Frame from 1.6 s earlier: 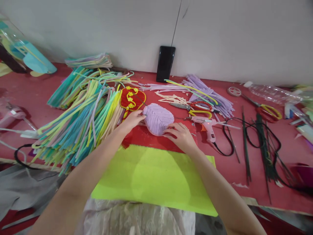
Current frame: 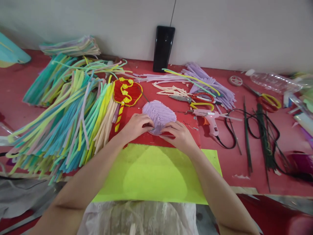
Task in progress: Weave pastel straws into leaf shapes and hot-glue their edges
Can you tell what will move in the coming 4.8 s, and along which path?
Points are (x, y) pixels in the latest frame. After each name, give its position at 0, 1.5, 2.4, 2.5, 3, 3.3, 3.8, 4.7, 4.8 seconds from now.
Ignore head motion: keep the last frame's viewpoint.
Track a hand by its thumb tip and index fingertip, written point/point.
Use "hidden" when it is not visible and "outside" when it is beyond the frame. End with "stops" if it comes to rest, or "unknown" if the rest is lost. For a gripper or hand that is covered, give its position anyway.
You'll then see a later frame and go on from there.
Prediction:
left hand: (153, 127)/(153, 127) (159, 136)/(160, 135) (156, 135)/(160, 132) (156, 132)/(159, 129) (139, 115)/(141, 112) (138, 115)/(140, 110) (142, 114)/(142, 104) (146, 116)/(147, 107) (146, 116)/(147, 107)

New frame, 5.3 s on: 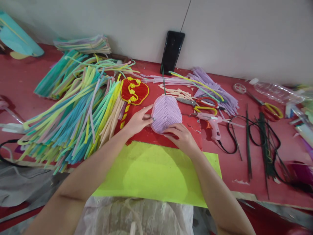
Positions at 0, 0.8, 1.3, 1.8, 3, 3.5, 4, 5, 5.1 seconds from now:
lavender and cream woven leaf: (166, 114) (164, 117) (163, 118) (163, 118) (164, 117) (164, 117) (164, 117) (177, 110) (176, 110)
pink pipe cleaner edging: (153, 127) (150, 126) (150, 127) (150, 127) (151, 127) (157, 132) (161, 135) (158, 124) (158, 122)
left hand: (153, 121)/(155, 105) (134, 103)/(135, 86) (148, 110)/(144, 90) (149, 110)/(148, 95) (150, 115)/(154, 107) (149, 110)/(153, 109) (155, 103)/(154, 101) (169, 132)/(181, 136) (162, 132)/(175, 134)
right hand: (166, 134)/(163, 133) (166, 134)/(163, 133) (166, 134)/(163, 133) (166, 134)/(163, 133) (166, 134)/(162, 133) (170, 133)/(167, 131) (177, 128)/(174, 128) (201, 110)/(183, 110) (192, 112)/(184, 109)

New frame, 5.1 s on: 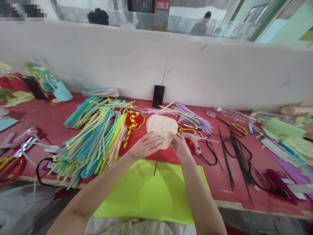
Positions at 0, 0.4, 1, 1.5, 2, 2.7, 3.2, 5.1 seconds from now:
lavender and cream woven leaf: (162, 131) (163, 135) (160, 142) (159, 146) (162, 145) (162, 145) (162, 146) (184, 142)
pink pipe cleaner edging: (152, 141) (150, 135) (147, 128) (148, 129) (151, 129) (152, 128) (152, 128) (224, 167)
red fan with yellow trim: (134, 121) (134, 121) (134, 121) (134, 121) (134, 122) (146, 112) (148, 114) (133, 121)
left hand: (154, 147)/(163, 147) (138, 132)/(140, 129) (146, 128)/(147, 127) (145, 133)/(148, 131) (130, 131)/(128, 128) (138, 130)/(139, 130) (139, 131)/(140, 132) (157, 140)/(166, 149)
right hand: (171, 132)/(168, 131) (172, 136)/(170, 133) (168, 140)/(166, 138) (167, 142)/(164, 140) (169, 141)/(167, 139) (169, 141)/(168, 141) (168, 142)/(167, 140) (188, 144)/(181, 144)

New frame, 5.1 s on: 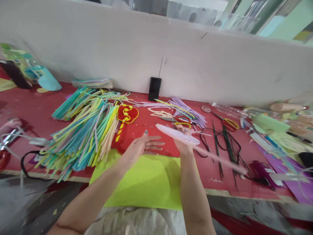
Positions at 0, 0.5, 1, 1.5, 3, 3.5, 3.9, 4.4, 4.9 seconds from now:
lavender and cream woven leaf: (178, 134) (160, 139) (151, 131) (150, 130) stops
pink pipe cleaner edging: (215, 158) (165, 167) (152, 153) (150, 147) stops
pink hot glue gun: (195, 133) (195, 133) (195, 133) (195, 133) (182, 130) (186, 132) (162, 142) (158, 143) (157, 143)
left hand: (151, 133)/(160, 142) (142, 130)/(153, 135) (145, 135)/(147, 132) (139, 132)/(141, 128) (144, 143)/(147, 141) stops
right hand: (182, 137)/(175, 136) (169, 142)/(171, 144) (164, 133)/(161, 130) (160, 133)/(159, 129) (181, 135)/(187, 135) (186, 138)/(194, 137) (163, 150)/(172, 150) (159, 153)/(167, 151) (158, 153)/(165, 151)

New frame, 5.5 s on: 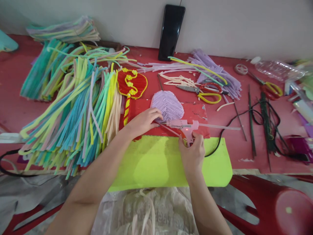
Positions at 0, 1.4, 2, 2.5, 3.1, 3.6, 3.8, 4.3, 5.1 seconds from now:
pink pipe cleaner edging: (169, 129) (171, 129) (172, 130) (174, 130) stops
pink hot glue gun: (186, 127) (189, 128) (192, 130) (194, 129) (198, 130) (199, 130) (199, 130) (201, 130) (231, 118)
right hand: (182, 137)/(189, 134) (183, 137)/(191, 136) (186, 137)/(193, 137) (187, 138)/(196, 137) (191, 138)/(198, 137) (192, 138)/(199, 138) (192, 138)/(199, 138) (194, 137)/(202, 137) (218, 125)/(232, 127)

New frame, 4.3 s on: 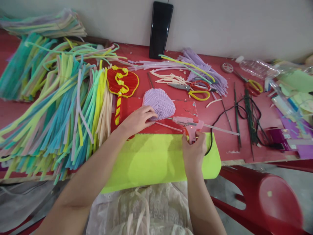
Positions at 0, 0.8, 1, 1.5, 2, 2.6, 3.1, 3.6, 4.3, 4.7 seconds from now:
pink pipe cleaner edging: (168, 127) (168, 126) (168, 127) (168, 125) (164, 121) (164, 120) (164, 119) (163, 119) stops
pink hot glue gun: (191, 126) (218, 114) (215, 110) (211, 110) stops
left hand: (155, 121)/(158, 119) (155, 122)/(157, 118) (155, 122)/(157, 118) (156, 121)/(157, 119) (156, 121)/(157, 118) (156, 121)/(158, 118) (156, 120)/(159, 118) (158, 114)/(160, 117) (153, 116)/(157, 117) (153, 116)/(157, 117)
right hand: (185, 134)/(192, 133) (207, 121)/(220, 122) (208, 117)/(219, 116) (192, 119)/(194, 117) (173, 121)/(172, 122) (174, 117)/(171, 119) stops

